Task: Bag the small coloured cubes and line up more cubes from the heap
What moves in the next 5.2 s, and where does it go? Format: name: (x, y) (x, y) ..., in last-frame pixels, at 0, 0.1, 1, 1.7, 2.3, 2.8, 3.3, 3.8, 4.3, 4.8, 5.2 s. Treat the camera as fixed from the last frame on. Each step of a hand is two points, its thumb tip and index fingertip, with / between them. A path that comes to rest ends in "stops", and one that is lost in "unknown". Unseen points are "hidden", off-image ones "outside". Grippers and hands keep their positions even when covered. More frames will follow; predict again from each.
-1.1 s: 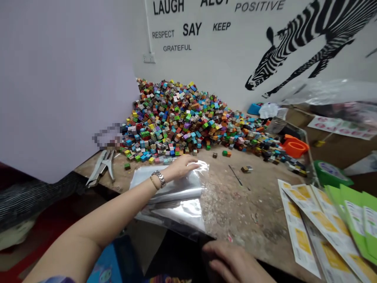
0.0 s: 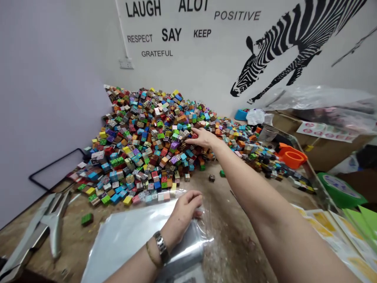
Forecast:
row of green cubes: hidden hidden hidden hidden hidden hidden (259, 229) (245, 257) (241, 253) (242, 252) (243, 255)
light blue cube: hidden hidden hidden hidden hidden hidden (245, 219) (229, 240) stops
left hand: (208, 196)/(204, 197) (207, 195)/(204, 197) (209, 204)/(211, 204) (212, 211)/(215, 210) (215, 214)/(218, 213) (215, 215)/(219, 215) (219, 220)/(222, 219) (238, 260)/(234, 242) (227, 245)/(223, 238) (228, 246)/(224, 238) (229, 248)/(226, 239)
right hand: (186, 141)/(192, 129) (188, 143)/(191, 131) (220, 179)/(214, 172) (244, 202)/(236, 192) (244, 211)/(245, 202) (249, 212)/(245, 206) (256, 231)/(246, 220) (244, 253)/(233, 233) (244, 253)/(237, 245) (245, 252)/(237, 242) (252, 254)/(244, 239)

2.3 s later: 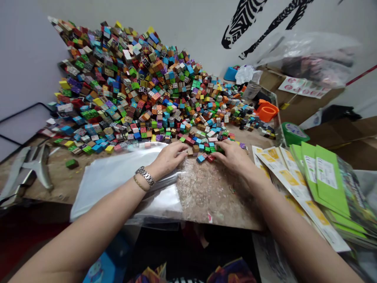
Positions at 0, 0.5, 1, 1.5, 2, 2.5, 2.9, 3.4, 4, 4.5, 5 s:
row of green cubes: hidden hidden (218, 157) (203, 172) stops
light blue cube: hidden hidden (211, 155) (196, 169) stops
light blue cube: (201, 158) (201, 158) (201, 158) (201, 158) (201, 158) (201, 158) (201, 158) (201, 158) (200, 159) (196, 163) (196, 165)
left hand: (186, 152)/(189, 152) (187, 153)/(190, 153) (189, 156)/(192, 155) (199, 176)/(199, 168) (195, 172)/(193, 169) (195, 173)/(193, 169) (195, 173)/(194, 168) (192, 174)/(188, 171) (194, 174)/(191, 170) (194, 174)/(191, 169) (194, 173)/(193, 165)
right hand: (212, 151)/(215, 146) (216, 151)/(214, 149) (217, 161)/(212, 156) (206, 175)/(200, 164) (206, 175)/(202, 172) (207, 174)/(202, 170) (212, 174)/(207, 167) (210, 161)/(207, 156) (206, 160)/(202, 158) (201, 163)/(197, 162) (197, 172)/(193, 162)

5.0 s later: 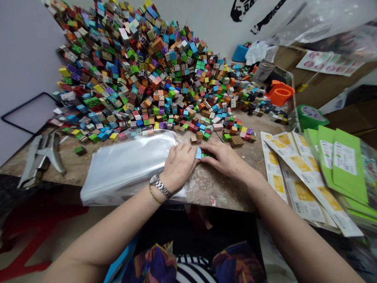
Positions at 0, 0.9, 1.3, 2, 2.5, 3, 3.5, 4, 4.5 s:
right hand: (200, 158)/(197, 148) (210, 159)/(206, 150) (211, 159)/(207, 147) (213, 158)/(208, 148) (212, 160)/(210, 148) (213, 160)/(211, 148) (210, 161)/(211, 148) (216, 161)/(213, 147) (240, 147)/(241, 135)

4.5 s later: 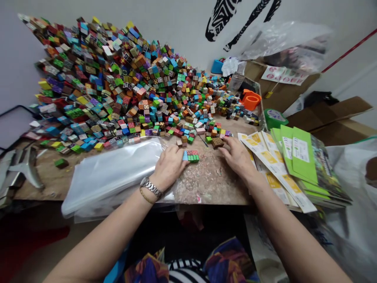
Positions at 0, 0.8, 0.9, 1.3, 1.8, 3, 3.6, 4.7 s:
brown cube block: (217, 142) (216, 146) (214, 148) (211, 152) (207, 155) stops
green-topped cube: (209, 139) (209, 142) (209, 144) (206, 147) (200, 149) stops
left hand: (186, 161)/(183, 156) (187, 161)/(184, 156) (187, 161)/(184, 156) (187, 161)/(184, 156) (187, 160)/(184, 155) (188, 161)/(185, 154) (188, 161)/(186, 152) (192, 163)/(194, 152)
right hand: (220, 148)/(220, 137) (214, 150)/(216, 145) (213, 152)/(216, 148) (205, 155)/(208, 147) (205, 157)/(203, 150) (204, 159)/(198, 150) (205, 161)/(202, 148) (210, 150)/(204, 145)

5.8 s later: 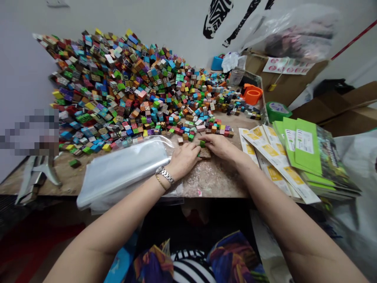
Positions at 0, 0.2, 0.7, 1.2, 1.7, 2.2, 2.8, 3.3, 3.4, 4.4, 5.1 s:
green-topped cube: (203, 143) (203, 144) (203, 144) (203, 144) (202, 144) (210, 149) stops
red cube: hidden hidden hidden hidden hidden hidden (227, 133) (228, 133) (227, 133) (221, 149) (213, 153)
right hand: (206, 143)/(198, 140) (211, 146)/(205, 141) (208, 154)/(205, 148) (210, 149)/(205, 143) (206, 143)/(201, 142) (213, 151)/(209, 148) (216, 152)/(210, 145) (228, 136)/(227, 133) (226, 137)/(225, 131) (224, 149)/(222, 149) (218, 154)/(214, 152)

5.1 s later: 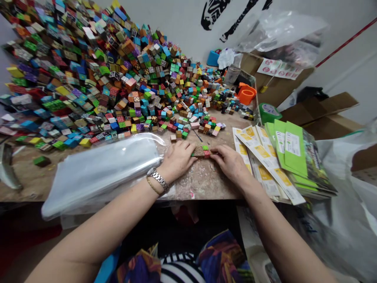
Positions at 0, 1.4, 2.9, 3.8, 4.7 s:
dark patterned cube: hidden hidden (217, 133) (216, 146) (213, 154)
left hand: (196, 158)/(195, 147) (202, 162)/(207, 153) stops
right hand: (212, 154)/(208, 152) (216, 150)/(212, 147) (216, 134)/(218, 129) (221, 147)/(222, 148) (218, 158)/(218, 159)

